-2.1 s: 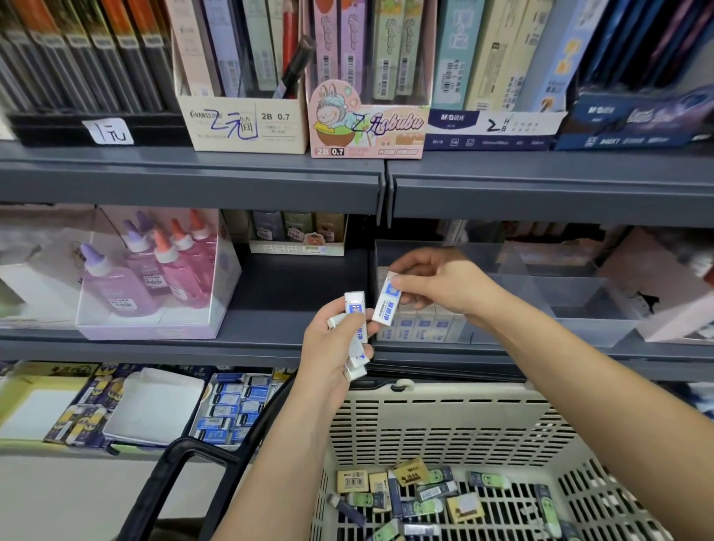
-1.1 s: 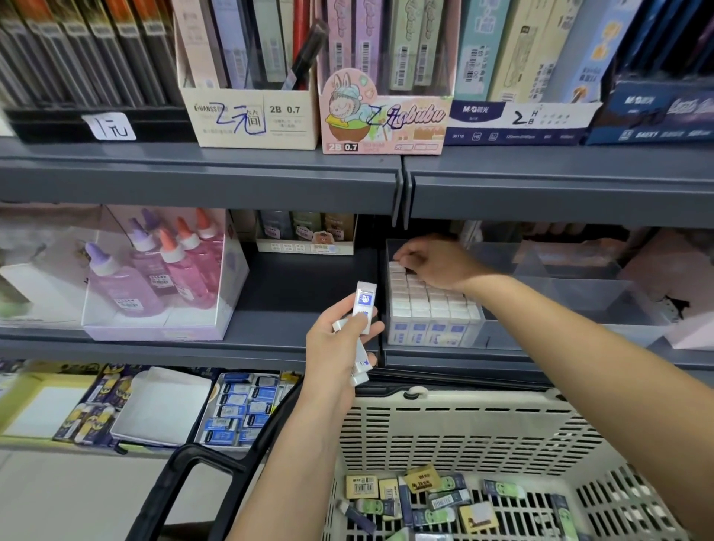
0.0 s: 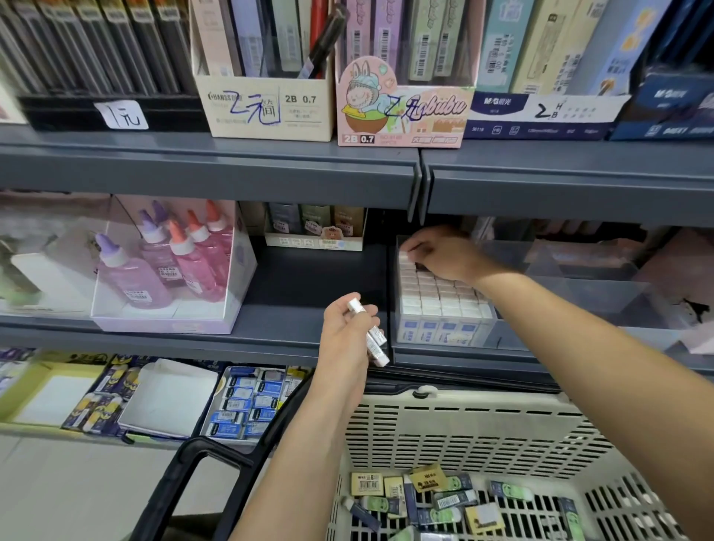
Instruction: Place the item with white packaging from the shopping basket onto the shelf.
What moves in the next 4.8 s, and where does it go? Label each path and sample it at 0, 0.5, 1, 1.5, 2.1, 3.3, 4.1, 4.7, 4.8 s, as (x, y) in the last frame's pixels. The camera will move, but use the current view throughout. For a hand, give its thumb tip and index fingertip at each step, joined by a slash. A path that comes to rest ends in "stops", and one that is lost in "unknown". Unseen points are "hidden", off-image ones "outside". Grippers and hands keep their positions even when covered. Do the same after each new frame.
white eraser with blue label: (366, 321) (375, 314) (394, 291) (411, 245) (406, 250) stops
white eraser with blue label: (376, 351) (378, 349) (369, 359) (366, 321) (376, 296) (405, 242) (408, 249) stops
left hand: (365, 317)/(363, 295) (384, 314)/(378, 278) (373, 312)/(385, 300) (365, 304)/(364, 287) (378, 305)/(370, 290) (399, 317)/(405, 302) (390, 340)/(402, 330) outside outside
right hand: (410, 250)/(398, 251) (376, 267)/(383, 274) (403, 272)/(407, 269) (413, 234)/(414, 236) (410, 244)/(399, 239) (411, 241)/(409, 232) (466, 293)/(453, 276) outside outside

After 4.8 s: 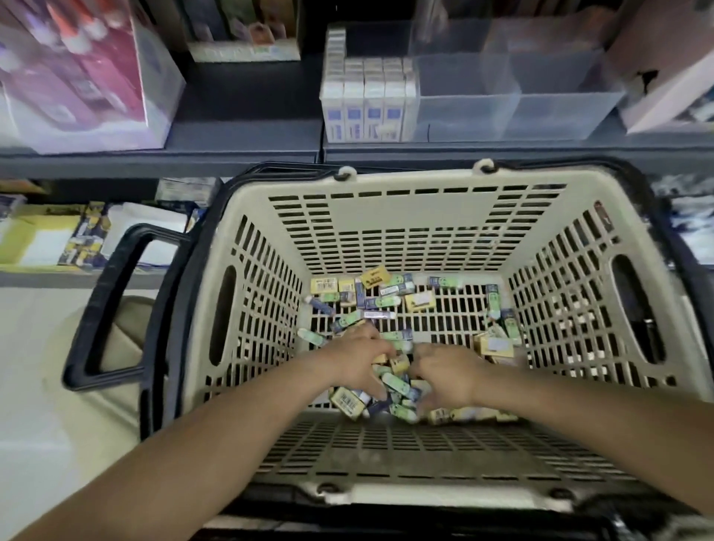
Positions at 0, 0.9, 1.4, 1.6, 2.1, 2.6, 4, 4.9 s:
white eraser with blue label: hidden (444, 366) (436, 367) (406, 319) (395, 323) (386, 329) (344, 288) (358, 213)
white eraser with blue label: hidden (502, 378) (502, 378) (502, 378) (460, 356) (412, 330) (359, 292) (371, 215)
white eraser with blue label: hidden hidden hidden hidden hidden hidden (369, 356) (393, 220)
left hand: (385, 392)/(391, 358) (349, 361)/(364, 343) (351, 310)/(355, 308) (400, 316)/(400, 323) (396, 315)/(403, 319) (405, 309)/(405, 324) (367, 293)/(364, 287) (391, 222)/(393, 211)
right hand: (415, 410)/(415, 378) (440, 350)/(438, 342) (437, 369)/(438, 358) (403, 329)/(414, 329) (492, 381)/(496, 369) (420, 337)/(411, 323) (379, 364)/(379, 352) (400, 200)/(390, 190)

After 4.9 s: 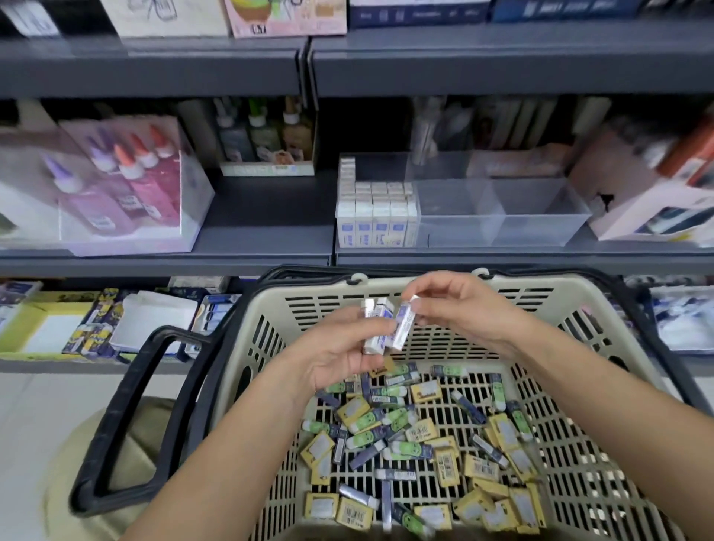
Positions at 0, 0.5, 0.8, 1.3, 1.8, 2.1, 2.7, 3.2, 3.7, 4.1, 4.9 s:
white eraser with blue label: (370, 318) (336, 229) (301, 203) (300, 207) (302, 207) (302, 206) (307, 206) (308, 202) (318, 196) (350, 153) (363, 179)
white eraser with blue label: (383, 321) (360, 232) (320, 198) (319, 203) (320, 202) (320, 202) (325, 202) (366, 169) (362, 186) stops
white eraser with blue label: (403, 325) (390, 225) (376, 138) (351, 151) (351, 157) stops
left hand: (401, 327)/(401, 316) (365, 233)/(360, 224) (323, 198)/(318, 195) (320, 200)/(316, 197) (322, 199)/(317, 196) (322, 198)/(317, 194) (324, 200)/(324, 198) (309, 199)/(307, 191) (317, 203)/(314, 186) (348, 210)/(333, 195) (355, 218)/(337, 199)
right hand: (409, 307)/(400, 299) (400, 211)/(397, 202) (392, 130)/(396, 137) (363, 152)/(358, 144) (357, 152)/(352, 150) (359, 157)/(356, 152) (316, 178)/(313, 181) (369, 158)/(365, 158) (353, 163)/(351, 170) (358, 131)/(356, 134) (376, 161)/(365, 157)

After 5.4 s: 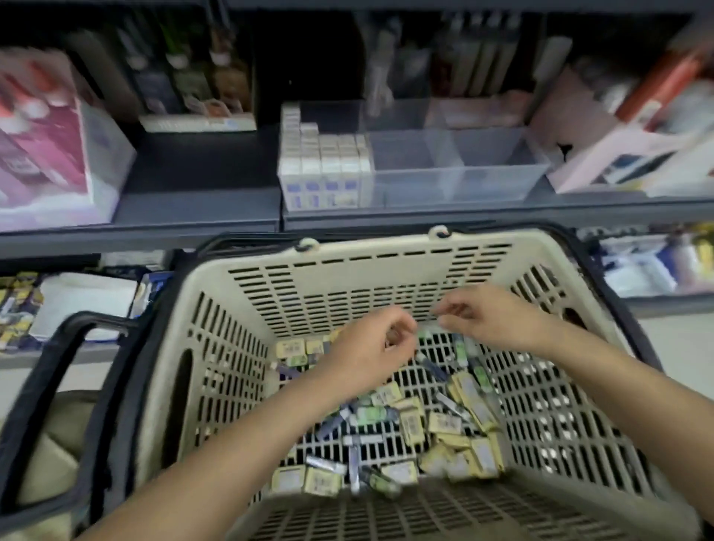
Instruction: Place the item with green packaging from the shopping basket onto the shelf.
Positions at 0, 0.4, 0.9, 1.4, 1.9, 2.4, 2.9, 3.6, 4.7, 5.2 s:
green and navy eraser: hidden hidden hidden hidden hidden hidden (386, 351) (321, 345) (295, 364) (293, 357)
green and navy eraser: hidden hidden hidden hidden (387, 379) (375, 355) (356, 341) (309, 347) (285, 364) (282, 355)
left hand: (422, 343)/(425, 335) (444, 446)/(452, 431) (455, 470)/(500, 465) (393, 423)/(401, 414) (368, 364)/(368, 363) (371, 346)/(366, 345) (359, 345)/(359, 337) (326, 333)/(325, 331) (311, 358)/(307, 352) (321, 336)/(311, 337)
right hand: (436, 320)/(435, 320) (443, 324)/(447, 326) (444, 327)/(448, 323) (438, 360)/(437, 349) (393, 392)/(407, 393) (386, 345)/(396, 355) (392, 357)/(399, 357) (351, 380)/(351, 361) (331, 389)/(323, 358) (333, 355)/(343, 337)

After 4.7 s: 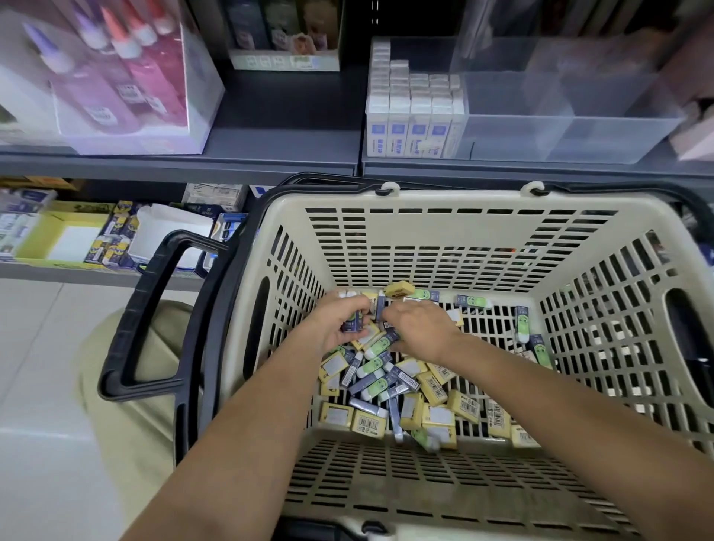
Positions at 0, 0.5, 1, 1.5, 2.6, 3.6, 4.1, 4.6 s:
green and navy eraser: hidden hidden (407, 291) (424, 268) (472, 127) stops
green and navy eraser: hidden (397, 296) (378, 299) (404, 256) (400, 121) (498, 69) (471, 116) (471, 116)
green and navy eraser: hidden hidden hidden hidden (385, 123) (411, 114) (419, 124) (472, 87)
green and navy eraser: (356, 313) (356, 306) (366, 302) (387, 263) (386, 134) (397, 123) (402, 137) (414, 133)
green and navy eraser: (346, 312) (346, 303) (353, 296) (374, 254) (371, 127) (383, 115) (386, 130) (398, 122)
left hand: (372, 310)/(368, 304) (385, 290)/(375, 290) (389, 290)/(377, 283) (414, 241)/(405, 230) (414, 117)/(404, 107) (429, 113)/(424, 112) (431, 135)/(426, 132) (448, 123)/(439, 118)
right hand: (386, 343)/(381, 313) (395, 310)/(405, 295) (416, 292)/(423, 279) (418, 272)/(415, 261) (469, 133)/(462, 128) (503, 59)/(508, 51) (483, 96)/(473, 100) (484, 71)/(486, 72)

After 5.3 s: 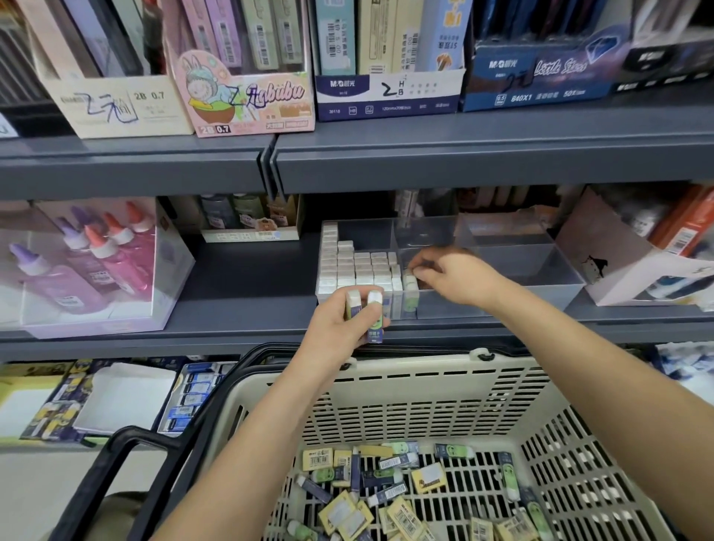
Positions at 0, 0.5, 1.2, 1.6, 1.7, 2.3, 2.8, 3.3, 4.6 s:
green and navy eraser: (375, 316) (395, 305) (411, 263) (409, 268) stops
green and navy eraser: (355, 307) (365, 303) (363, 296) (373, 293) (375, 296) (433, 240) (417, 244) (414, 252) (410, 261)
left hand: (377, 304)/(380, 292) (391, 299)/(395, 290) (371, 304)/(365, 290) (374, 307)/(368, 286) (376, 307)/(370, 286) (341, 292)/(320, 266) (339, 296)/(323, 277) stops
right hand: (413, 268)/(407, 267) (397, 292)/(400, 291) (411, 261)/(415, 258) (418, 258)/(411, 258) (413, 249)/(406, 254) (441, 225)/(434, 226) (423, 224)/(416, 228) (420, 232)/(411, 240) (413, 251)/(407, 256)

